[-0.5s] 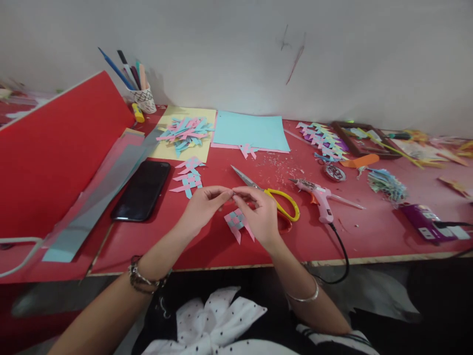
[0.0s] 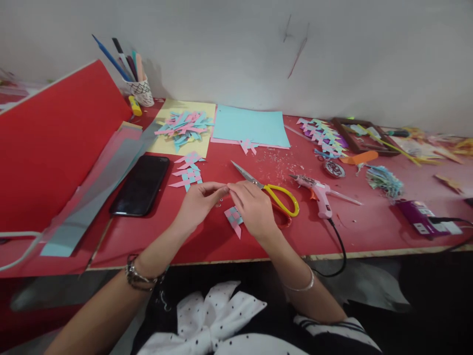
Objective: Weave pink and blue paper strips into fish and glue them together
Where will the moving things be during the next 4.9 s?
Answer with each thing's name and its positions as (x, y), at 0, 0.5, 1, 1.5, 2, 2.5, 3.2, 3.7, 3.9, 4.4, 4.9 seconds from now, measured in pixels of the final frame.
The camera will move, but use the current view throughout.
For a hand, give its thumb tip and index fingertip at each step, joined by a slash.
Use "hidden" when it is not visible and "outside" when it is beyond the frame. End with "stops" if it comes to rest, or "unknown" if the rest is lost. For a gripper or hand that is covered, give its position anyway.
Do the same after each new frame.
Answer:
pink hot glue gun: (318, 190) (318, 190) (316, 191) (280, 191) (262, 198) (259, 198) (259, 198) (259, 198) (262, 198) (315, 177) (318, 189)
left hand: (229, 188)/(232, 193) (231, 192)/(231, 195) (235, 226)/(238, 227) (207, 214)/(207, 214) (206, 217)/(209, 219) (204, 217)/(207, 217) (206, 217)/(208, 218) (206, 217)/(208, 218) (206, 217)/(209, 218) (208, 218)/(209, 218) (219, 213)/(219, 213)
right hand: (231, 191)/(223, 195) (237, 197)/(230, 193) (313, 204)/(317, 201) (282, 210)/(286, 197) (258, 211)/(269, 198) (259, 212)/(267, 199) (260, 211)/(266, 198) (260, 212)/(267, 199) (260, 212)/(269, 198) (301, 195)/(316, 186) (256, 217)/(257, 202)

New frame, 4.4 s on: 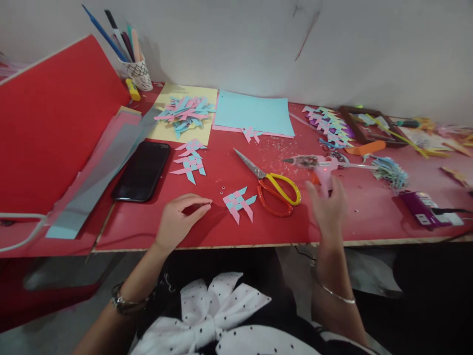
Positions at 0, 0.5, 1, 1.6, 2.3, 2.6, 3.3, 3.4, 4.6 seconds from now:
pink hot glue gun: (320, 166) (324, 179) stops
left hand: (210, 204)/(211, 205) (221, 200)/(222, 200) (223, 200)/(223, 200) (222, 205)/(223, 198) (220, 208)/(223, 198) (219, 208)/(223, 201) (216, 205)/(217, 185) (211, 202)/(209, 182) (231, 204)/(226, 206)
right hand: (305, 183)/(321, 175) (258, 205)/(260, 190) (244, 215)/(236, 203) (244, 214)/(237, 203) (244, 215)/(237, 203) (244, 215)/(237, 203) (245, 208)/(236, 195) (248, 204)/(235, 200) (236, 207)/(237, 200)

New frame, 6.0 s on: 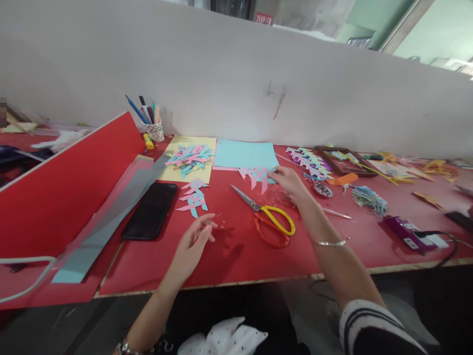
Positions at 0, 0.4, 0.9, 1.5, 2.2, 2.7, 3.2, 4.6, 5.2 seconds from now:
pink and blue woven paper fish: (194, 186) (194, 186) (194, 186) (194, 186) (204, 165) (242, 238) stops
left hand: (211, 224)/(215, 218) (199, 231)/(199, 223) (195, 234)/(196, 226) (199, 237)/(201, 235) (199, 238)/(201, 238) (219, 229)/(221, 222) (225, 221)/(222, 222) (222, 220)/(222, 225) (221, 219)/(221, 228)
right hand: (266, 175)/(264, 179) (261, 172)/(263, 171) (260, 172)/(262, 170) (191, 196)/(197, 181) (213, 164)/(210, 171) (242, 229)/(243, 230) (306, 221)/(301, 220) (316, 223)/(314, 222) (320, 223)/(316, 219)

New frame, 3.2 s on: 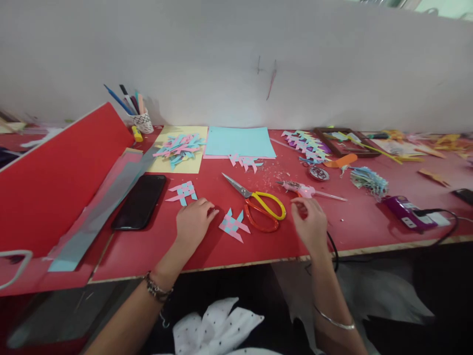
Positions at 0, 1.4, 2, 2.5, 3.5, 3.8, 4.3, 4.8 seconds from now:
pink hot glue gun: (305, 191) (305, 193) (308, 191) (288, 197) (252, 210) stops
right hand: (295, 205)/(291, 205) (308, 207)/(307, 206) (312, 207)/(309, 203) (295, 217)/(294, 209) (256, 223)/(262, 213) stops

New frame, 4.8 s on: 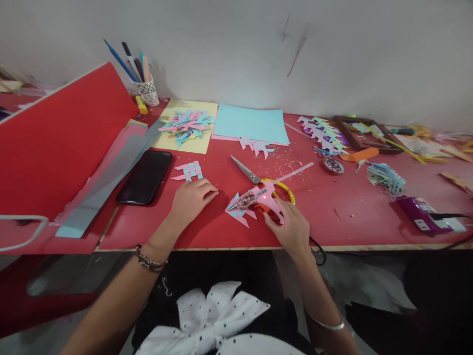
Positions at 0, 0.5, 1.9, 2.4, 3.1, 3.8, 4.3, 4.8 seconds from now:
pink hot glue gun: (263, 196) (263, 196) (285, 186) (296, 188) (295, 189) (296, 189) (302, 187) (332, 186)
left hand: (215, 190)/(214, 193) (215, 191)/(214, 194) (220, 204)/(219, 209) (230, 206)/(228, 208) (227, 208)/(228, 206) (221, 212)/(225, 210) (219, 207)/(218, 193) (211, 196)/(214, 194)
right hand: (267, 210)/(271, 199) (266, 210)/(271, 199) (284, 204)/(290, 196) (294, 203)/(298, 200) (292, 204)/(297, 201) (293, 204)/(298, 200) (299, 202)/(302, 202) (325, 195)/(334, 198)

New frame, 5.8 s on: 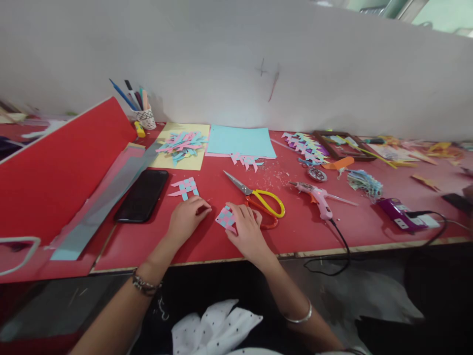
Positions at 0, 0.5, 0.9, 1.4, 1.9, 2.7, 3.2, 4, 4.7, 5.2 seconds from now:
pink and blue woven paper fish: (226, 218) (226, 209) (240, 196) (261, 160) (264, 163) stops
pink and blue woven paper fish: (186, 186) (186, 186) (186, 186) (186, 186) (186, 186) (188, 192) (189, 190) (224, 214) (225, 217) (222, 218)
left hand: (209, 208)/(209, 211) (204, 205)/(203, 210) (203, 206)/(202, 210) (204, 208)/(204, 211) (206, 212)/(207, 218) (197, 220)/(198, 226) (190, 221)/(192, 227) (196, 214)/(197, 217) (188, 210)/(187, 212) (197, 218)/(198, 221)
right hand: (232, 227)/(225, 207) (231, 218)/(224, 212) (242, 193)/(241, 199) (263, 159)/(263, 163) (191, 199)/(185, 177) (185, 203)/(188, 186) (193, 193)/(192, 195) (233, 211)/(234, 198) (233, 219)/(232, 203) (222, 232)/(218, 218)

